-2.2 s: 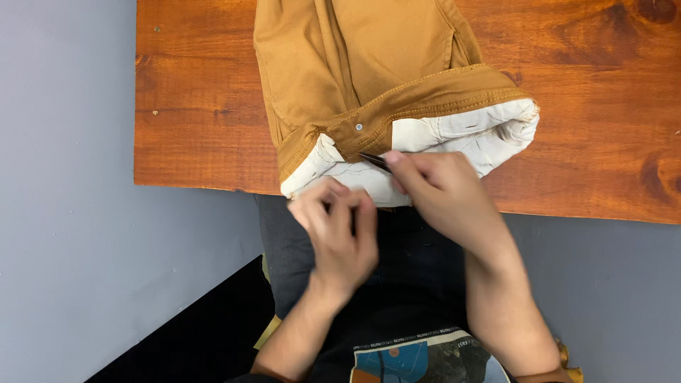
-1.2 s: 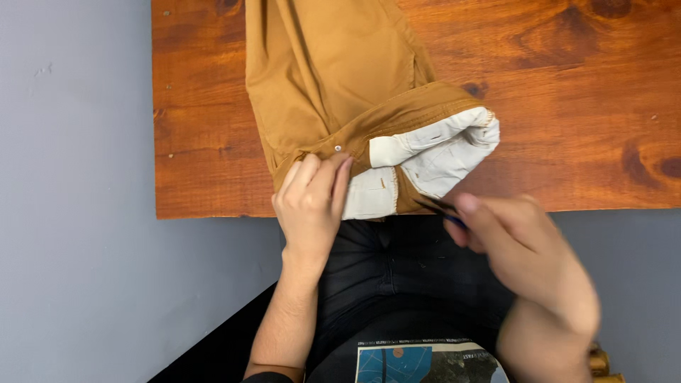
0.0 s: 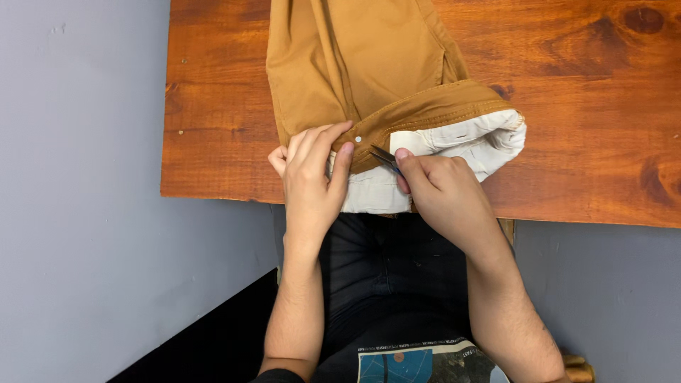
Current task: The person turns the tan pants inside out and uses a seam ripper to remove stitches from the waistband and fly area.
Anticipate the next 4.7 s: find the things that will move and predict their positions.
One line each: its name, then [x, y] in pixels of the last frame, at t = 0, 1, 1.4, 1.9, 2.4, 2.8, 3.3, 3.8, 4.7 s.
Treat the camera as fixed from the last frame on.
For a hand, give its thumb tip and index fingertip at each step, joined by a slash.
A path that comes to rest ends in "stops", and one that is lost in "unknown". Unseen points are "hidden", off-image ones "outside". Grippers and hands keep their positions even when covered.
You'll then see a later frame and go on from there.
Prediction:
blue-handled thread snips: [389, 161] [391, 161] [389, 160] [392, 160] [391, 161] [392, 160] [388, 162] [391, 161] [428, 155]
left hand: [352, 148]/[352, 128] [354, 152]/[354, 133] [351, 149]/[351, 131] [353, 149]/[353, 132] [354, 149]/[355, 134] [355, 150]/[355, 134] [355, 151]/[355, 135] [356, 152]/[356, 136] [366, 152]/[362, 156]
right hand: [402, 156]/[408, 201] [404, 155]/[410, 203] [403, 153]/[407, 201] [404, 156]/[410, 203] [404, 155]/[411, 202] [405, 155]/[410, 202] [404, 160]/[411, 208] [404, 157]/[408, 203] [417, 172]/[434, 151]

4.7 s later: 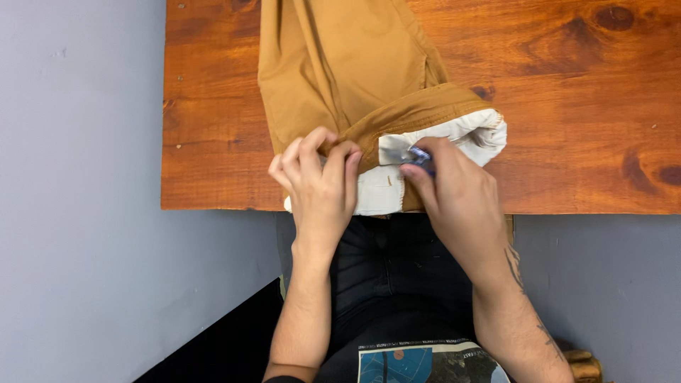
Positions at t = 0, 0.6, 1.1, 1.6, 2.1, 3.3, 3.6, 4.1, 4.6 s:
blue-handled thread snips: [413, 155] [388, 157] [391, 153] [387, 157] stops
left hand: [355, 155]/[351, 160] [341, 160]/[338, 136] [347, 150]/[345, 133] [342, 147]/[345, 143] stops
right hand: [403, 171]/[418, 151] [383, 172]/[398, 157] [388, 167]/[407, 155] [382, 169]/[401, 161] [381, 169]/[400, 163] [382, 170]/[397, 166] stops

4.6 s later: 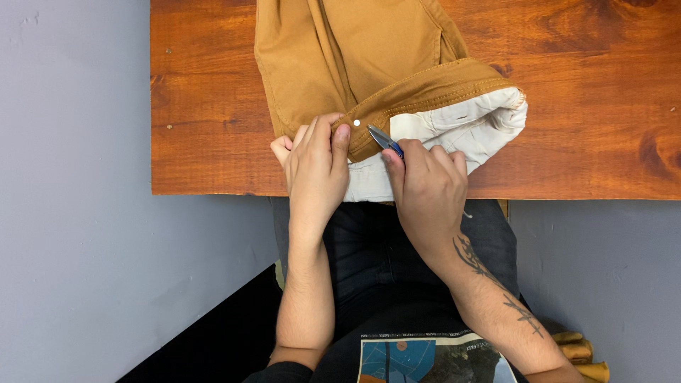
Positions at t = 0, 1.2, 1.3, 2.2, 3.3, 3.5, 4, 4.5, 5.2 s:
tan pants with white waistband lining: [367, 72] [367, 70] [365, 72] [364, 68] [361, 66] [360, 67] [362, 68] [361, 56] [370, 73]
blue-handled thread snips: [390, 144] [400, 145] [434, 146] [518, 185] [374, 154] [397, 151] [428, 166] [350, 81] [405, 150]
left hand: [346, 131]/[346, 125] [347, 130]/[345, 123] [345, 129]/[345, 124] [354, 161]/[338, 157] [343, 160]/[339, 155] [359, 151]/[344, 158] [333, 153]/[332, 154] [341, 145]/[344, 142] [344, 160]/[341, 159]
right hand: [385, 157]/[399, 156] [402, 157]/[411, 158] [448, 161]/[450, 160] [544, 203]/[516, 213] [382, 169]/[388, 149] [404, 169]/[412, 144] [437, 176]/[435, 172] [362, 100]/[361, 104] [423, 132]/[406, 173]

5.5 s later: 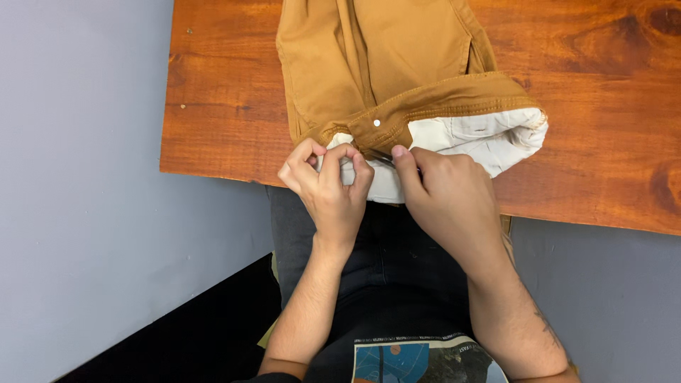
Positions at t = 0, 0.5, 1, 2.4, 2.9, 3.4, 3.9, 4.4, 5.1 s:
tan pants with white waistband lining: [388, 74] [388, 73] [386, 72] [389, 74] [389, 71] [389, 71] [385, 78] [394, 67] [406, 79]
blue-handled thread snips: [385, 159] [377, 151] [424, 168] [367, 154] [378, 163] [370, 162] [379, 154] [388, 146] [424, 196]
left hand: [354, 159]/[351, 160] [355, 156]/[350, 153] [360, 149]/[354, 154] [349, 158]/[348, 162] [350, 161]/[349, 165] [351, 165]/[348, 170] [526, 304]/[573, 308] [337, 158]/[332, 129] [359, 166]/[378, 157]
right hand: [402, 152]/[420, 198] [392, 142]/[412, 189] [442, 160]/[449, 207] [383, 154]/[398, 188] [395, 160]/[411, 198] [390, 164]/[402, 197] unknown

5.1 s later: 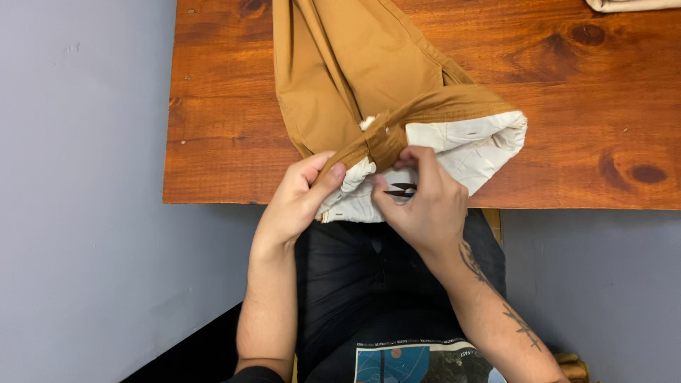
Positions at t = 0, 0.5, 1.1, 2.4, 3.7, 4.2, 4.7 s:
tan pants with white waistband lining: [378, 96] [380, 102] [381, 104] [386, 111] stops
blue-handled thread snips: [404, 190] [413, 191] [455, 169] [465, 190] [387, 189] stops
left hand: [345, 169]/[361, 161] [365, 183]/[376, 177] [366, 180]/[373, 153] [383, 184]/[376, 188] [375, 188]/[371, 192] [377, 190]/[373, 193] [376, 198]/[373, 202]
right hand: [386, 184]/[404, 163] [401, 184]/[404, 164] [418, 154]/[412, 162] [440, 177]/[436, 211] [402, 192]/[404, 230] [403, 194]/[409, 232] [403, 191]/[412, 232]

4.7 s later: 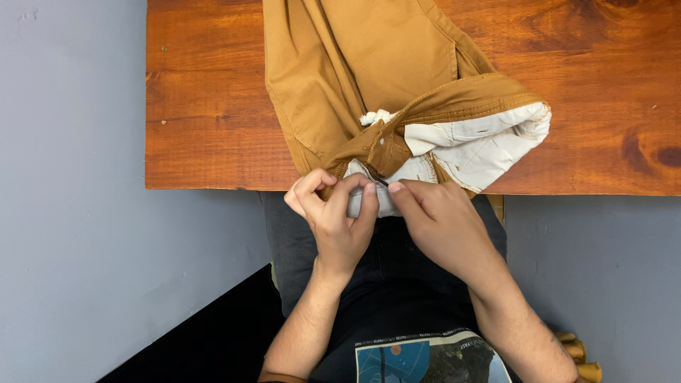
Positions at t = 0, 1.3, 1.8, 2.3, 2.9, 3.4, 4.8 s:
tan pants with white waistband lining: [380, 91] [384, 82] [417, 91] [483, 169] [489, 115] [379, 81] [344, 79]
blue-handled thread snips: [382, 182] [435, 186] [569, 208] outside outside [470, 149] [428, 170]
left hand: [369, 190]/[366, 193] [384, 159]/[402, 157] [433, 162]/[435, 181] outside outside [412, 186]/[393, 113] [317, 119]/[344, 121]
right hand: [399, 182]/[408, 227] [430, 163]/[430, 145] [551, 147]/[506, 169] outside outside [413, 143]/[433, 151] [417, 184]/[411, 157]

